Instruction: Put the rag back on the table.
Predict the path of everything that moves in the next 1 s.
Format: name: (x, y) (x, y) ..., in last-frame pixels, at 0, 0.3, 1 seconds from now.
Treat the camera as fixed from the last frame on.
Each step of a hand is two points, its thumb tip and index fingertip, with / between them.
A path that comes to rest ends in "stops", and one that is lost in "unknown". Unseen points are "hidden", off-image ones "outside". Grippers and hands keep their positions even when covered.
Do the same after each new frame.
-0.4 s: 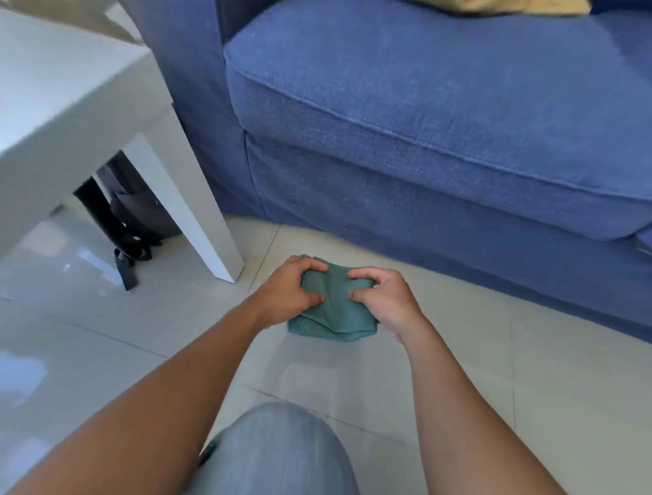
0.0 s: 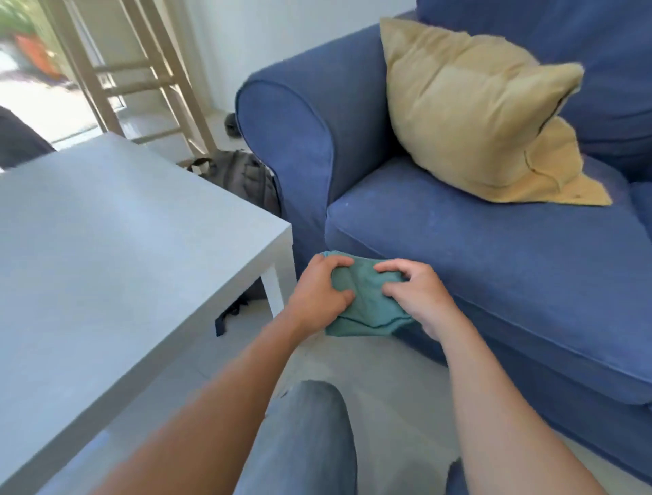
folded green rag: (367, 295) (267, 217) (73, 318)
left hand: (351, 294)/(353, 262) (238, 220)/(227, 185) (42, 335)/(4, 310)
right hand: (384, 293)/(372, 272) (289, 210)/(271, 186) (103, 288)/(76, 280)

